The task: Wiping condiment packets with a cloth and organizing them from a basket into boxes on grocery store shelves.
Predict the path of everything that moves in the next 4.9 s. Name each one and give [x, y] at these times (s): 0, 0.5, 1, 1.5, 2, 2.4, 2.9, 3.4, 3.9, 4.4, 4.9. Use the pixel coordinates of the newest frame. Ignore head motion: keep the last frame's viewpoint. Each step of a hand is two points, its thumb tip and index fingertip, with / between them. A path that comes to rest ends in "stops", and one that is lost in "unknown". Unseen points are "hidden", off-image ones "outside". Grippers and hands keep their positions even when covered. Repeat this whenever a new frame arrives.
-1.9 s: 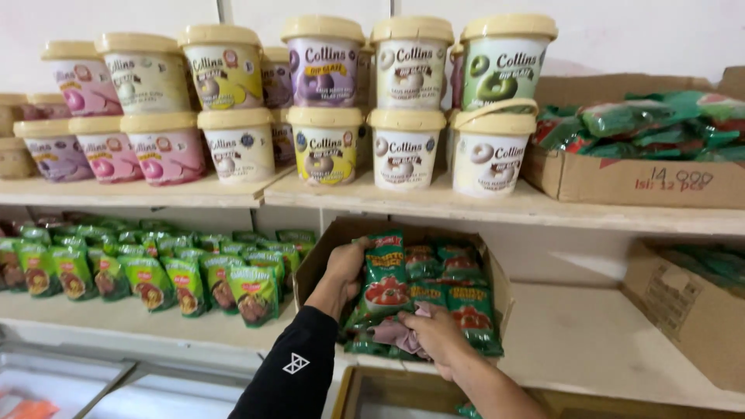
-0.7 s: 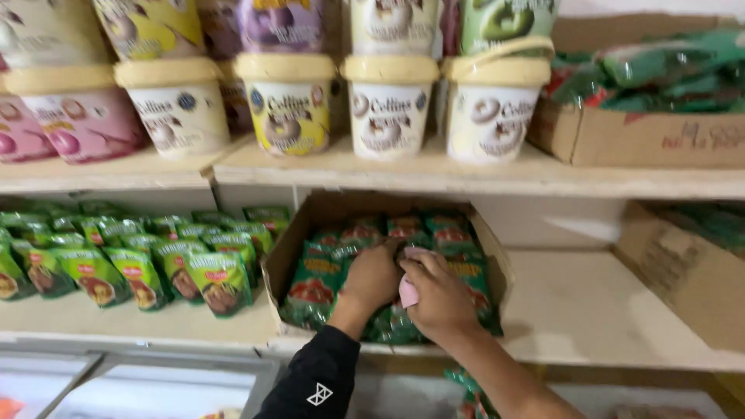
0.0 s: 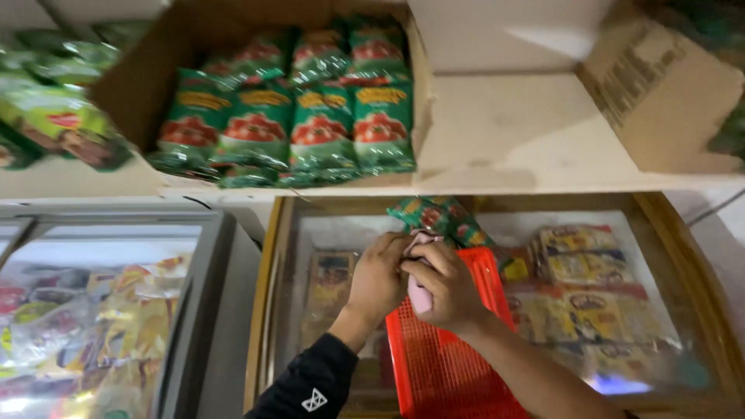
pink cloth: [420, 285] [467, 321] [490, 296] [493, 262] [457, 336] [445, 268] [438, 263] [404, 286] [443, 265] [471, 245] [461, 300]
green tomato sauce packet: hidden [431, 261] [448, 252] [249, 85] [249, 85] [464, 291] [246, 81] [246, 81] [246, 81] [246, 81] [444, 300]
left hand: [405, 258]/[412, 235] [434, 266]/[414, 247] [450, 244]/[446, 259] [493, 242]/[489, 239] [432, 262]/[455, 264] [420, 265]/[452, 260] [429, 249]/[453, 243] [433, 242]/[467, 241] [434, 258]/[452, 256] [411, 233]/[442, 230] [422, 251]/[447, 263]
right hand: [414, 282]/[406, 265] [462, 355]/[456, 327] [483, 296]/[496, 263] [469, 258]/[497, 211] [467, 266]/[457, 262] [411, 317]/[402, 290] [414, 328]/[415, 295] [428, 314]/[412, 296] [452, 274]/[446, 247] [478, 261]/[480, 260] [472, 286]/[461, 271]

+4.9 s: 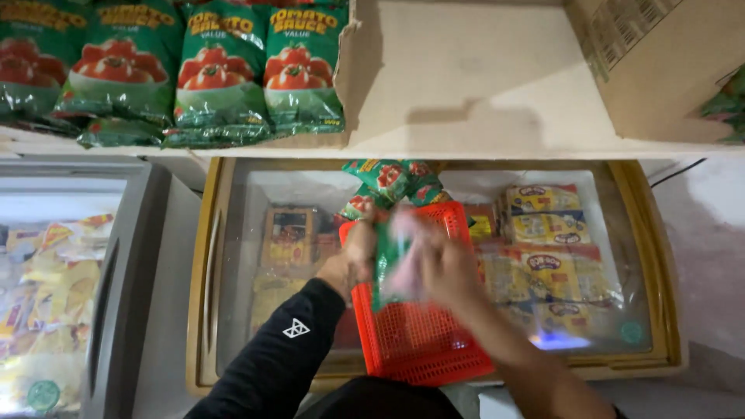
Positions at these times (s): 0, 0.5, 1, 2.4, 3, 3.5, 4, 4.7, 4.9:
pink cloth: [407, 256] [397, 276] [445, 231] [254, 56] outside outside outside [373, 230] [398, 258]
green tomato sauce packet: [388, 258] outside outside [164, 63] outside outside outside stops
left hand: [371, 202]/[398, 214] [344, 205]/[386, 208] [361, 208]/[392, 220] [147, 86]/[150, 75] outside outside [133, 22]/outside [368, 244]/[365, 211] [380, 243]/[379, 226]
right hand: [419, 242]/[410, 225] [405, 275]/[401, 249] [423, 244]/[424, 221] [214, 72]/outside outside outside outside [368, 238]/[372, 216] [401, 268]/[406, 253]

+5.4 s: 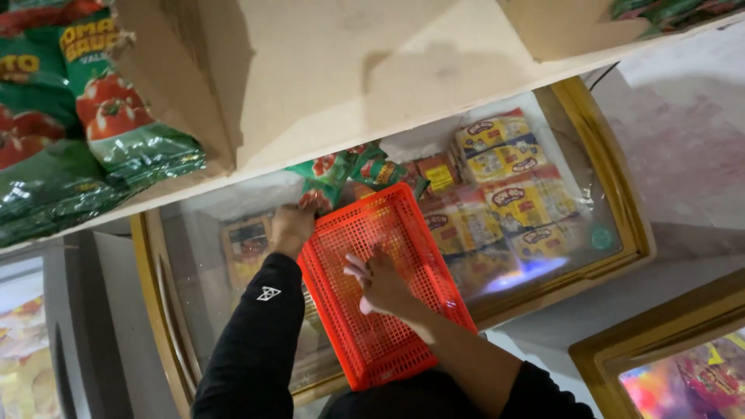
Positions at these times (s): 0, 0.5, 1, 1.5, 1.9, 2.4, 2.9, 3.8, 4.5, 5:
pink cloth: [361, 279] [362, 262] [387, 231] [332, 272] [340, 205] [317, 235] [277, 303] [358, 211] [303, 240] [324, 244]
green tomato sauce packet: [317, 198] [322, 190] [358, 271] [350, 253] [341, 262] [329, 257] [337, 236] [328, 245] [337, 232] [312, 217]
left hand: [314, 208]/[317, 198] [318, 195]/[319, 194] [322, 243]/[354, 234] [331, 230]/[362, 234] [309, 220]/[347, 217] [313, 210]/[353, 206] [322, 214]/[350, 203] [305, 202]/[338, 190] [298, 205]/[337, 198] [280, 193]/[332, 185]
right hand: [362, 278]/[360, 275] [364, 261]/[366, 255] [378, 237]/[389, 221] [335, 286]/[332, 253] [332, 226]/[329, 213] [304, 244]/[310, 230] [285, 313]/[275, 281] [346, 222]/[358, 216] [320, 252]/[297, 255] [318, 252]/[296, 235]

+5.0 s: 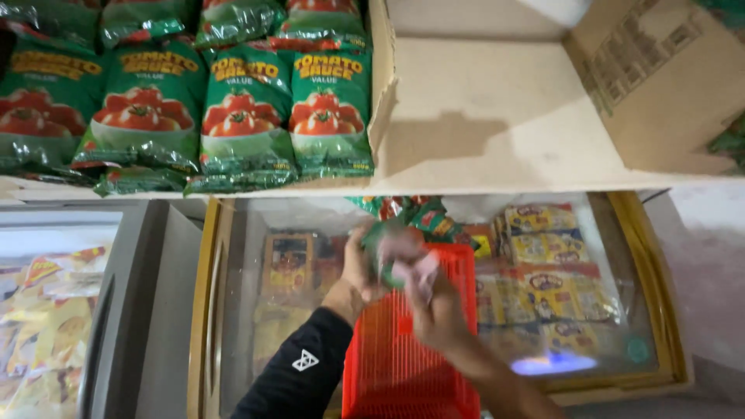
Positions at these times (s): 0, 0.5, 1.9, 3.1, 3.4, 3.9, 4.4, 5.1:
pink cloth: [417, 275] [404, 332] [336, 357] [285, 110] [283, 113] [338, 198] [420, 290] [428, 324]
green tomato sauce packet: [390, 250] [409, 288] [272, 238] outside outside outside stops
green tomato sauce packet: [382, 207] [382, 207] [382, 207] [382, 207] [382, 207] [382, 207] [382, 207] [410, 217]
left hand: [363, 222]/[408, 227] [400, 247]/[419, 252] [236, 185]/[234, 152] outside outside [336, 78]/[333, 20] [407, 262]/[421, 236] [437, 232]/[419, 235]
right hand: [410, 280]/[393, 261] [399, 285]/[407, 266] [302, 263]/[296, 236] [291, 39]/outside [275, 51]/[322, 2] [294, 208]/[315, 127] [411, 293]/[406, 272] [432, 330]/[438, 307]

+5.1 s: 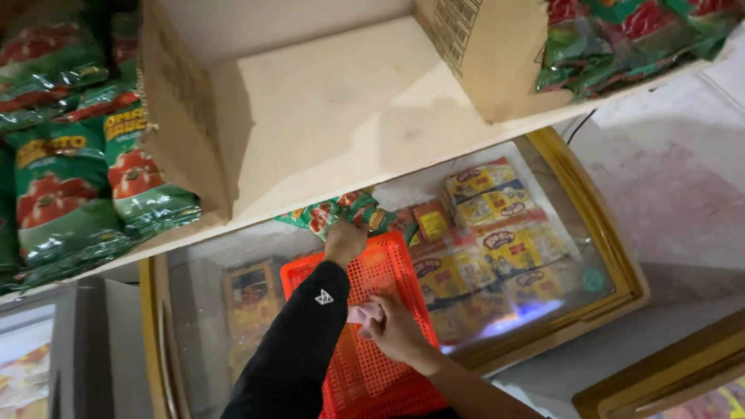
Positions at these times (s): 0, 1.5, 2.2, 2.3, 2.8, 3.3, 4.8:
pink cloth: [364, 314] [352, 218] [323, 227] [322, 216] [326, 241] [347, 224] [331, 264]
green tomato sauce packet: [338, 215] [331, 247] [315, 257] [318, 252] [307, 231] [314, 245] [322, 312]
left hand: [364, 223]/[349, 230] [316, 240]/[329, 219] [290, 240]/[309, 233] [299, 227]/[334, 217] [279, 228]/[303, 217] [282, 229]/[317, 214] [289, 267]/[333, 255]
right hand: [369, 319]/[372, 295] [340, 219]/[321, 223] [317, 260]/[301, 262] [322, 236]/[314, 211] [314, 254]/[304, 223] [349, 227]/[348, 195] [322, 304]/[314, 293]

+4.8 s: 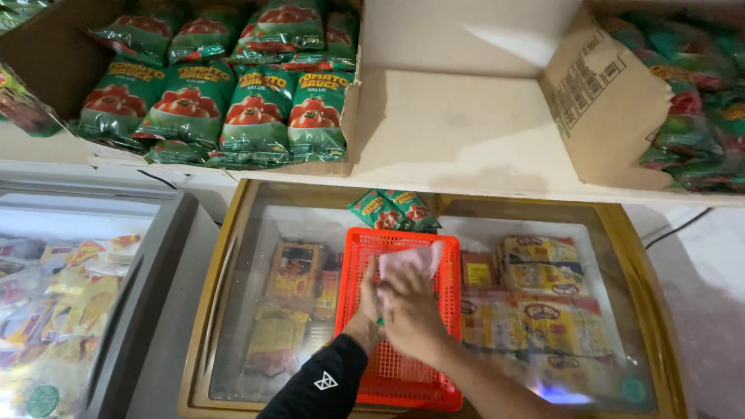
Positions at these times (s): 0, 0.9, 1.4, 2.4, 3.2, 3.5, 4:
pink cloth: [411, 263] [319, 261] [225, 240] [246, 112] [244, 123] [286, 139] [390, 249]
green tomato sauce packet: [382, 305] [337, 291] [267, 151] [274, 58] [250, 33] stops
left hand: [369, 255]/[405, 261] [288, 250]/[329, 229] [224, 172]/[222, 143] [275, 11]/[275, 0] [264, 10]/outside [261, 77]/[274, 65] [372, 228]/[372, 222]
right hand: [391, 294]/[387, 283] [353, 287]/[343, 274] [204, 254]/[222, 200] [249, 69]/[261, 71] [249, 77]/[249, 54] [285, 117]/[287, 102] [390, 230]/[388, 216]

